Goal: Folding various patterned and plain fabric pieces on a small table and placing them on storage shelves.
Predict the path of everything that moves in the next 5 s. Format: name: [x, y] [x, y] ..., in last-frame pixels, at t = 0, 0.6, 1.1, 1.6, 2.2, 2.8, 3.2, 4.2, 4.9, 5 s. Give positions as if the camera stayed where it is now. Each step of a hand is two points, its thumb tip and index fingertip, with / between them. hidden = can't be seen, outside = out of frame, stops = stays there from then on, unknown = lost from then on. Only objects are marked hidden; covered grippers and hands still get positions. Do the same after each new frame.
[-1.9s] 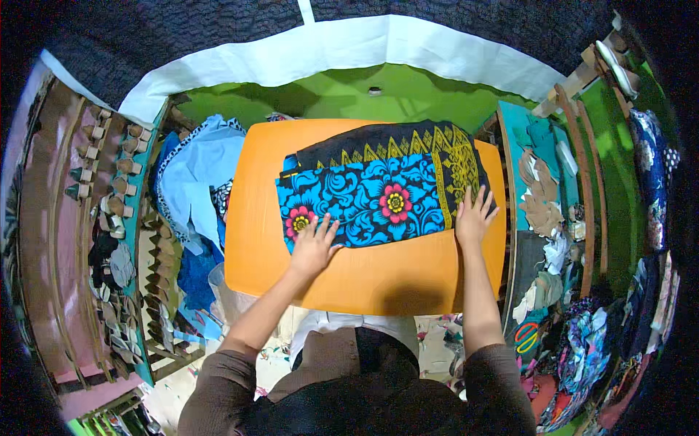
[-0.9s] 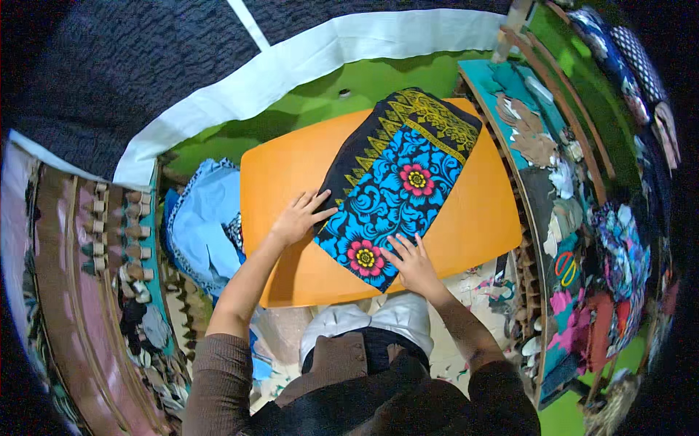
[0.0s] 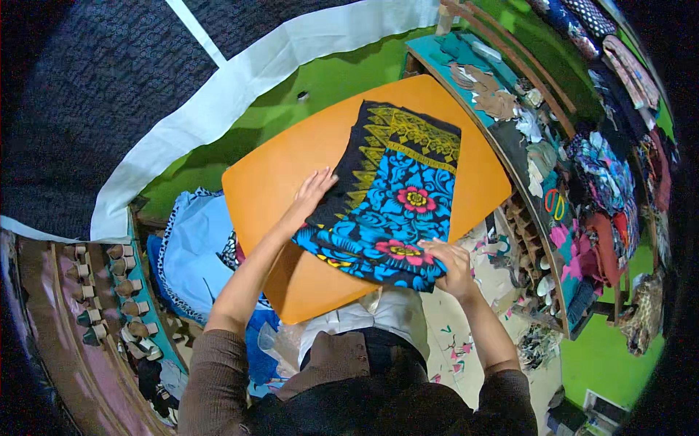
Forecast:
blue floral batik fabric: [391, 202] [403, 193] [401, 200] [399, 194] [402, 202] [398, 201] [404, 205] [407, 212] [394, 201] [405, 203]
left hand: [332, 218]/[338, 183] [361, 178]/[349, 164] [353, 176]/[347, 171] [398, 221]/[402, 194] [378, 208]/[375, 185] [407, 208]/[409, 183] [354, 187]/[330, 176] [374, 187]/[361, 181] [357, 201]/[344, 197] [372, 198]/[360, 193]
right hand: [431, 266]/[429, 249] [470, 182]/[464, 182] [443, 206]/[456, 198] [410, 230]/[418, 207] [446, 184]/[457, 172] [425, 202]/[432, 183] [455, 220]/[477, 209] [445, 222]/[457, 210] [446, 218]/[444, 214] [445, 221]/[446, 216]

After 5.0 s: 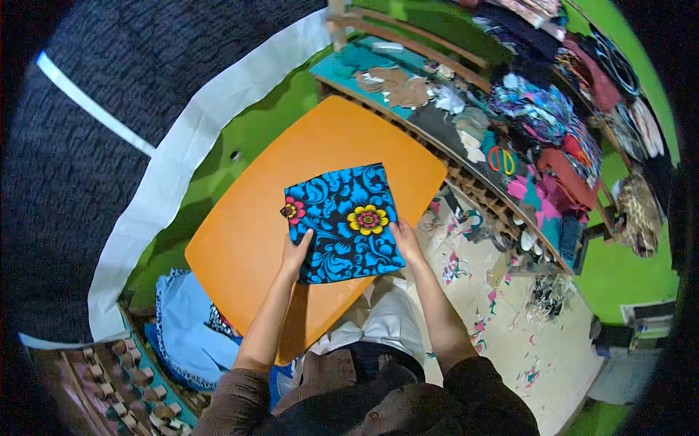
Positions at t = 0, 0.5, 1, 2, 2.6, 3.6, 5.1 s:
blue floral batik fabric: [342, 223] [394, 241] [534, 147] [534, 128] [532, 123] [538, 109] [545, 98]
left hand: [308, 232]/[299, 230] [361, 241]/[359, 241] [496, 114]/[496, 125] [512, 83]/[507, 91] [508, 77]/[503, 72] [497, 79]/[490, 70] [516, 106]/[529, 91]
right hand: [387, 224]/[389, 219] [431, 239]/[423, 234] [569, 171]/[555, 164] [567, 135]/[556, 135] [565, 121]/[555, 120] [567, 133]/[570, 127] [547, 128]/[547, 106]

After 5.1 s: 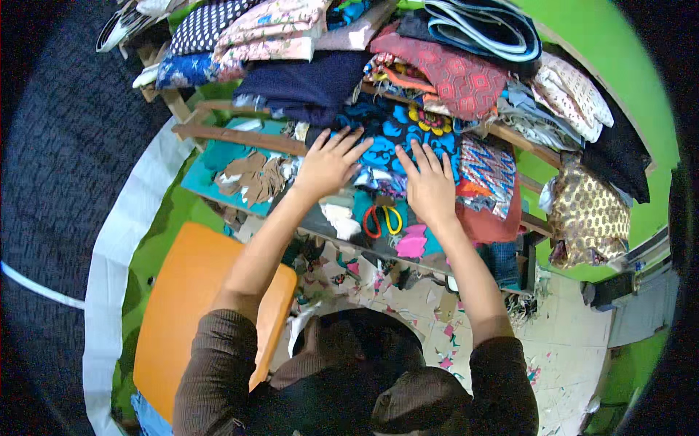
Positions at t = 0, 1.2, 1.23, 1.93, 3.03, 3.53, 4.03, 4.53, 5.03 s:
blue floral batik fabric: [393, 140] [392, 120] stops
light blue fabric with leopard-print reverse: [147, 417] [147, 417] [147, 417] [147, 417] outside outside outside outside [239, 377]
left hand: [360, 168]/[371, 139] [251, 426]/[232, 423] [251, 435]/[233, 433] outside [184, 435]/[183, 435] outside outside outside outside
right hand: [413, 176]/[402, 147] [254, 410]/[233, 398] [253, 420]/[232, 409] outside outside [174, 433]/[173, 425] outside outside [238, 373]/[219, 367]

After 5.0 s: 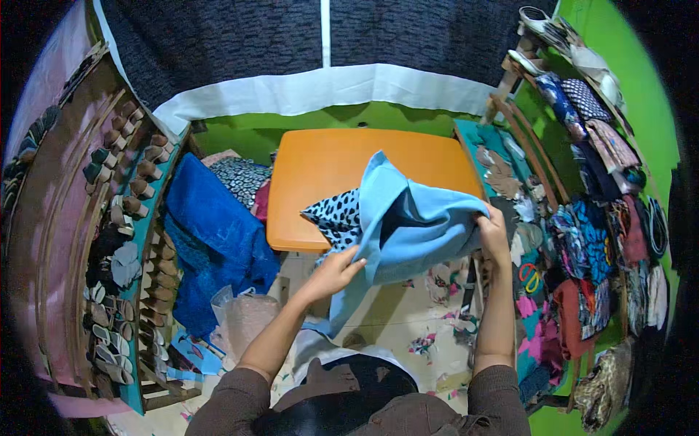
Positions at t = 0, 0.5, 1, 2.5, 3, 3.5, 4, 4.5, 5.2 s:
light blue fabric with leopard-print reverse: [399, 229] [404, 203] [376, 164] [380, 212] [358, 192] [359, 205] [361, 184] [378, 191] [368, 200]
left hand: [361, 263]/[363, 254] [278, 156]/[286, 139] [261, 100]/[259, 95] [350, 175]/[348, 161] [300, 119]/[302, 114] [322, 140]/[309, 145] [297, 108]/[296, 108] [374, 207]/[390, 203] [314, 165]/[309, 163]
right hand: [476, 219]/[465, 204] [533, 163]/[528, 140] [488, 106]/[490, 93] [413, 165]/[419, 155] [416, 148]/[426, 137] [405, 168]/[414, 165] [438, 155]/[444, 147] [398, 156]/[385, 139] [396, 161]/[396, 168]

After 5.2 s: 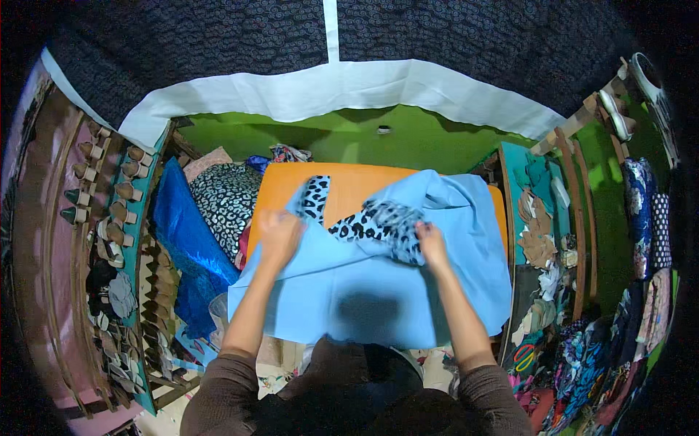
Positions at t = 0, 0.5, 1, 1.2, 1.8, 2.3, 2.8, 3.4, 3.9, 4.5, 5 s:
light blue fabric with leopard-print reverse: [371, 270] [366, 242] [376, 247] [378, 246] [378, 256] [378, 260] [379, 263] [376, 294] [360, 339] [339, 387] [314, 389]
left hand: [304, 227]/[297, 223] [236, 177]/[226, 171] [371, 265]/[373, 242] [363, 264]/[364, 241] [349, 279]/[343, 256] [347, 305]/[341, 284] [324, 334]/[333, 315] [303, 345]/[306, 342] [276, 364]/[274, 359] [231, 421]/[231, 423] [230, 400]/[233, 400]
right hand: [418, 225]/[416, 230] [419, 162]/[416, 133] [406, 267]/[417, 249] [419, 272]/[430, 256] [426, 295]/[439, 281] [438, 313]/[441, 299] [448, 338]/[446, 322] [459, 351]/[462, 347] [445, 408]/[449, 408] [450, 406]/[457, 402] [416, 386]/[421, 382]

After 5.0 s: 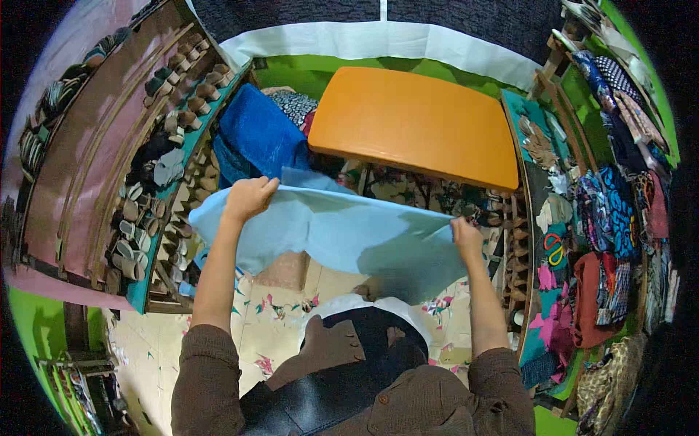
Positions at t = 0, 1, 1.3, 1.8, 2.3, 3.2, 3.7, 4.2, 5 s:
light blue fabric with leopard-print reverse: [349, 231] [388, 155] [404, 132] [411, 131] [412, 136] [394, 120] [393, 118] [395, 126] [395, 127]
left hand: [268, 191]/[274, 183] [304, 100]/[296, 97] [341, 71]/[328, 69] [364, 70]/[356, 69] [409, 111]/[405, 100] [353, 110]/[356, 108] [341, 94]/[343, 99] [327, 110]/[327, 118] [308, 163]/[309, 173]
right hand: [453, 222]/[457, 225] [531, 142]/[530, 137] [520, 108]/[520, 108] [486, 90]/[487, 90] [441, 108]/[443, 99] [361, 100]/[367, 101] [356, 82]/[354, 87] [365, 118]/[371, 109] [365, 119]/[372, 110]

